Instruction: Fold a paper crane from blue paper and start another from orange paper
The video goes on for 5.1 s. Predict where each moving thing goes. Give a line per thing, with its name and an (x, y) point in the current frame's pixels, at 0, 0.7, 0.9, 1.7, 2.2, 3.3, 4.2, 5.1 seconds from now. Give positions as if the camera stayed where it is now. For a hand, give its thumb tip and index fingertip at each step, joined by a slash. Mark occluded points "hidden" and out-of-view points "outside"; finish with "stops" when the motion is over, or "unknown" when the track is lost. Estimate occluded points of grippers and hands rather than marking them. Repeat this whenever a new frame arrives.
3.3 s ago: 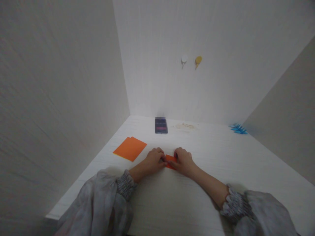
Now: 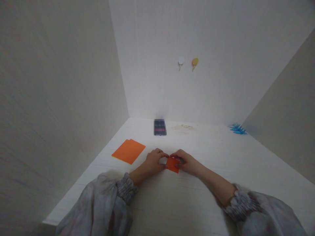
left hand: (167, 167)/(169, 157) (167, 167)/(173, 161) (167, 166)/(172, 162) (168, 167)/(172, 167) (168, 167)/(172, 168) stops
right hand: (177, 165)/(171, 157) (176, 168)/(175, 162) (176, 169)/(173, 163) (176, 170)/(175, 170) (177, 170)/(173, 171) (177, 169)/(172, 169) stops

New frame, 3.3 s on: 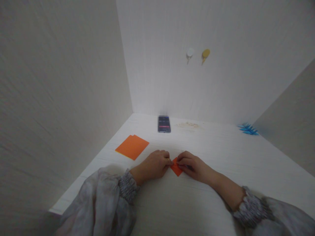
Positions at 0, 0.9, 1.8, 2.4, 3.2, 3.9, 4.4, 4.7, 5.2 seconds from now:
left hand: (170, 165)/(173, 166) (169, 166)/(172, 167) (168, 167)/(173, 167) (168, 170)/(170, 170) (172, 168)/(171, 168) (171, 168)/(169, 169) (172, 171)/(175, 169) stops
right hand: (181, 168)/(176, 167) (180, 167)/(174, 168) (180, 167)/(174, 168) (180, 167)/(174, 168) (180, 166)/(174, 166) (183, 171)/(175, 165) (181, 162)/(180, 162) (181, 162)/(180, 162) (184, 160)/(181, 160)

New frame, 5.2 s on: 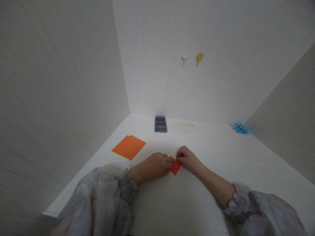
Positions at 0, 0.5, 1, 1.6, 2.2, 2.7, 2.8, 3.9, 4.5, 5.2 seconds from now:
left hand: (169, 170)/(170, 170) (169, 170)/(170, 168) (171, 170)/(171, 168) (172, 172)/(178, 170) (170, 171)/(178, 169) (172, 181)/(177, 170) (172, 180)/(177, 170) (171, 171)/(177, 166) stops
right hand: (180, 159)/(178, 159) (177, 160)/(176, 161) (177, 162)/(174, 162) (180, 170)/(174, 167) (179, 169)/(173, 166) (180, 170)/(173, 166) (180, 170)/(173, 166) (179, 172)/(174, 170) (179, 172)/(176, 173) (179, 172)/(177, 173)

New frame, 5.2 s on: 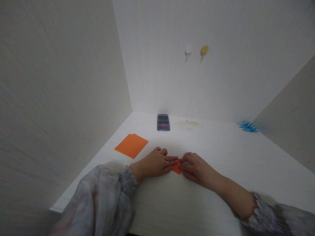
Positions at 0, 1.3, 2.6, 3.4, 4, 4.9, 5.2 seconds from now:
left hand: (174, 169)/(180, 164) (173, 169)/(175, 160) (165, 168)/(171, 163) (169, 169)/(172, 168) (170, 172)/(172, 170) (170, 166)/(168, 169) (171, 166)/(169, 169)
right hand: (183, 171)/(181, 172) (182, 169)/(177, 170) (183, 168)/(179, 169) (178, 165)/(176, 165) stops

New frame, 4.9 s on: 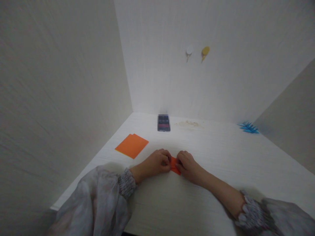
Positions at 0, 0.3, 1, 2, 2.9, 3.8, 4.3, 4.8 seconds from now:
left hand: (169, 167)/(168, 171) (171, 167)/(168, 170) (170, 168)/(169, 168) (170, 165)/(170, 164) (170, 167)/(168, 159) (172, 166)/(167, 157) stops
right hand: (178, 164)/(177, 164) (178, 164)/(177, 165) (178, 164)/(178, 165) (180, 164)/(177, 166) (180, 165)/(177, 164) (178, 164)/(177, 160) (174, 161)/(176, 158) (177, 158)/(179, 155)

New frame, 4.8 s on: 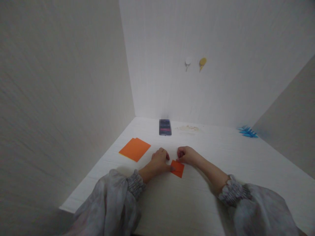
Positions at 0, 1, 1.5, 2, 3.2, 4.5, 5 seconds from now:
left hand: (173, 170)/(168, 160) (173, 169)/(169, 160) (176, 172)/(171, 162) (171, 173)/(170, 161) (176, 166)/(175, 165) (173, 163)/(175, 161) (171, 164)/(173, 162)
right hand: (178, 162)/(180, 159) (181, 173)/(179, 162) (180, 173)/(179, 164) (182, 174)/(179, 164) (182, 163)/(181, 158) stops

